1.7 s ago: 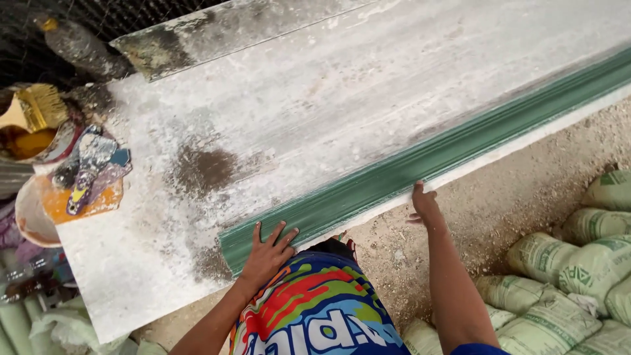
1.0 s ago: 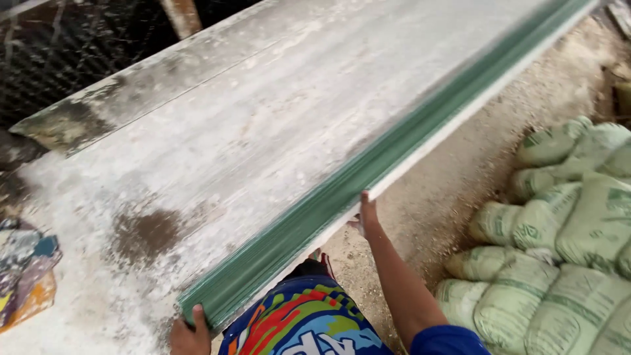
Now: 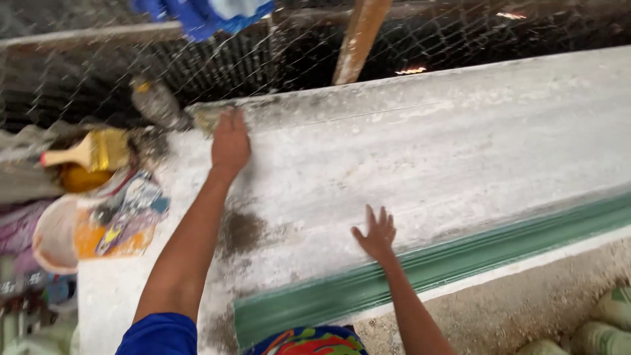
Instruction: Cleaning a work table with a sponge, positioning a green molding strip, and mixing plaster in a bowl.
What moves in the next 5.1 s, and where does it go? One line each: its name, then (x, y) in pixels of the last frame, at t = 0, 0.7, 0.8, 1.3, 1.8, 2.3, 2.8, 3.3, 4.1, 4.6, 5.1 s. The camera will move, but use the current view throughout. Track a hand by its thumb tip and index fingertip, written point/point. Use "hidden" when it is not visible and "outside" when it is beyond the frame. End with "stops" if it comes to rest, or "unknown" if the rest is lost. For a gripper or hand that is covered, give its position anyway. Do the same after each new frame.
olive green molding strip: (414, 94) (411, 151) (422, 160) (423, 189) (433, 182) (390, 195) (384, 193) (387, 195) (346, 197) stops
orange plastic mixing bowl: (59, 235) (59, 235) (59, 235) (59, 235) (59, 235) (59, 235) (59, 235) (59, 235) (59, 235) (84, 222) outside
left hand: (242, 135)/(241, 113) (278, 208)/(278, 202) (285, 227)/(284, 225) (261, 249)/(253, 256) (293, 239)/(285, 235) (290, 237)/(287, 238) (221, 228)/(218, 239) (225, 228)/(221, 251) (39, 325)/(26, 318) (88, 250)/(93, 249) outside
right hand: (355, 231)/(369, 208) (435, 163)/(425, 165) (437, 171)/(430, 178) (406, 209)/(398, 212) (425, 197)/(410, 212) (428, 207)/(420, 219) (424, 204)/(443, 208) (428, 201)/(430, 214) (135, 259)/(128, 249) (109, 276)/(116, 255) outside

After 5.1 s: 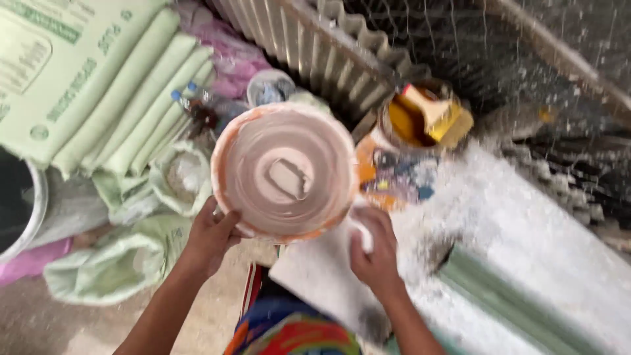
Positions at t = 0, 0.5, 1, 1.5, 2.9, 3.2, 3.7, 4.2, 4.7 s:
orange plastic mixing bowl: (285, 172) (359, 269) stops
small white plastic scoop: (287, 178) (349, 263) (361, 265) (357, 272) (367, 262) (359, 257) (362, 245) (355, 235) (355, 245)
purple-handled putty knife: (392, 183) (392, 183) (392, 183) (392, 183) (392, 183) (402, 181) (368, 179) (308, 233) (308, 244)
left hand: (243, 212)/(238, 200) (313, 305)/(287, 268) (370, 293)/(350, 248) (353, 269)/(352, 251) (381, 289)/(376, 237) (395, 189)/(400, 183) (363, 193)/(374, 169) (295, 302)/(299, 269) (296, 304)/(289, 272)
right hand: (355, 232)/(351, 215) (345, 288)/(365, 251) (382, 270)/(385, 245) (386, 254)/(363, 245) (365, 289)/(375, 260) (358, 278)/(373, 258) (364, 272)/(384, 248) (354, 266)/(374, 241) (354, 270)/(377, 253)

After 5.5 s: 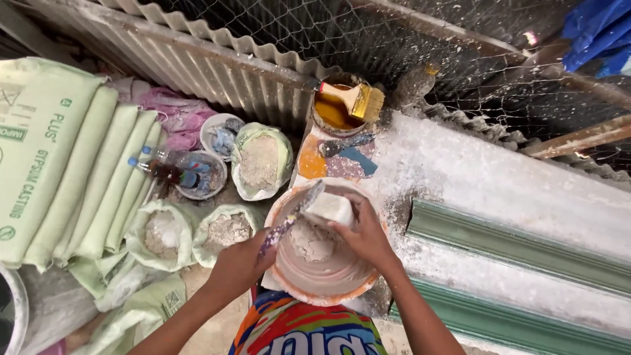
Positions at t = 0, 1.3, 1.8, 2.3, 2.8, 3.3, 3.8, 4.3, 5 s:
orange plastic mixing bowl: (323, 243) (334, 228) (330, 234) (327, 250) (316, 249) (315, 244) (323, 245) (327, 239) (316, 230)
small white plastic scoop: (330, 209) hidden hidden (375, 188) stops
purple-handled putty knife: (291, 219) hidden hidden (317, 191) stops
left hand: (275, 249)/(272, 229) (282, 197)/(290, 188) (281, 202)/(292, 193) (296, 209)/(307, 205) (315, 209)/(303, 191) (301, 221)/(299, 205) (294, 190)/(280, 170) (310, 249)/(316, 219) (271, 193)/(261, 172)
right hand: (332, 226)/(344, 199) (404, 216)/(393, 218) (402, 212)/(391, 206) (361, 221)/(359, 207) (346, 220)/(343, 184) (352, 208)/(357, 193) (377, 234)/(392, 209) (370, 209)/(376, 196) (377, 230)/(371, 216)

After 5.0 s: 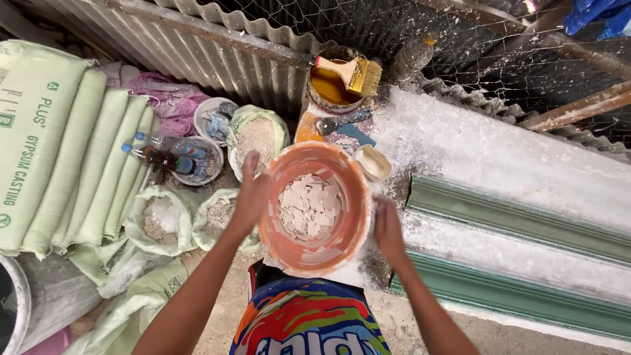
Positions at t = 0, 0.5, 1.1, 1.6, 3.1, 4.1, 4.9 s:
orange plastic mixing bowl: (314, 208) (326, 211) (327, 197) (336, 242) (320, 230) (317, 224) (317, 238)
purple-handled putty knife: (315, 161) (315, 161) (315, 161) (315, 161) (315, 161) (321, 237) hidden
left hand: (269, 170)/(258, 150) (262, 173)/(270, 167) (232, 194)/(246, 187) (258, 180)/(274, 176) (305, 144)/(312, 137) (319, 238)/(306, 224) (317, 220)/(314, 221)
right hand: (375, 206)/(369, 193) (360, 230)/(358, 212) (398, 223)/(384, 210) (395, 195)/(365, 188) (360, 188)/(352, 178) (332, 189)/(311, 173) (329, 204)/(307, 197)

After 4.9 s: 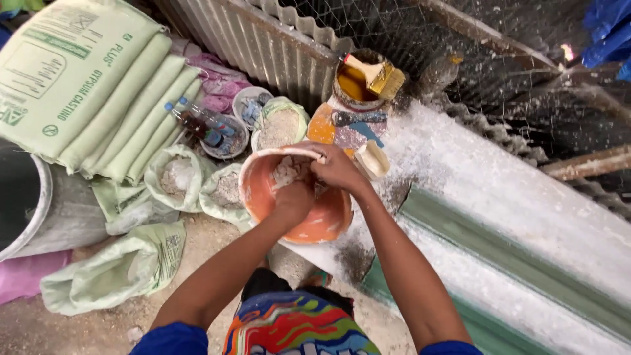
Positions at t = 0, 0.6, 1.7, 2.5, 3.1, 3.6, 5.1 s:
orange plastic mixing bowl: (295, 193) (277, 180) (267, 169) (281, 166) (282, 170) (279, 171) (271, 173)
purple-handled putty knife: hidden hidden (274, 176) (264, 126) (279, 136) (278, 162) (268, 203)
left hand: (307, 195)/(305, 197) (296, 200)/(292, 201) (269, 175)/(261, 185) (242, 129)/(246, 135) (254, 130)/(258, 131) (254, 148)/(256, 151) (303, 212)/(299, 211)
right hand: (314, 165)/(295, 154) (296, 160)/(279, 142) (284, 142)/(277, 131) (301, 125)/(302, 119) (296, 118)/(296, 122) (281, 120)/(289, 122) (283, 133)/(279, 131)

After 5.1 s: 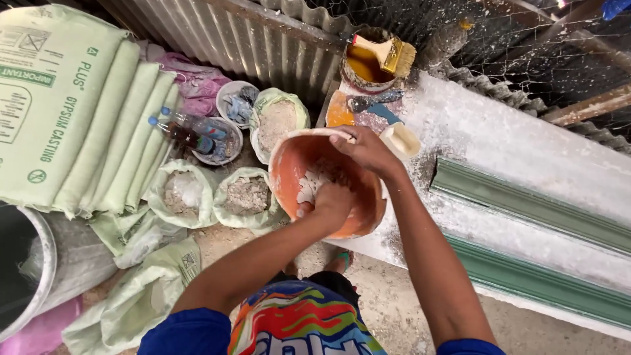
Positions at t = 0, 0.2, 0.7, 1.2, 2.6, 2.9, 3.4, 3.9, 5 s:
orange plastic mixing bowl: (326, 183) (328, 185) (320, 185) (322, 182) (331, 179) (339, 185) (341, 183) (375, 188) (227, 207)
purple-handled putty knife: (305, 209) (310, 199) (324, 168) (325, 204) (318, 215) (329, 218) (335, 195) (294, 170) (340, 154)
left hand: (344, 211)/(339, 210) (331, 190)/(330, 192) (319, 197)/(318, 199) (318, 230)/(322, 227) (310, 234)/(304, 232) (324, 248)/(317, 239) (342, 196)/(342, 203) (303, 179)/(304, 166) (178, 214)/(213, 227)
right hand: (331, 140)/(323, 138) (332, 141)/(324, 140) (321, 138)/(314, 137) (331, 134)/(325, 136) (357, 142)/(352, 136) (377, 144)/(370, 140) (368, 148)/(363, 143) (421, 194)/(437, 167) (261, 170)/(262, 180)

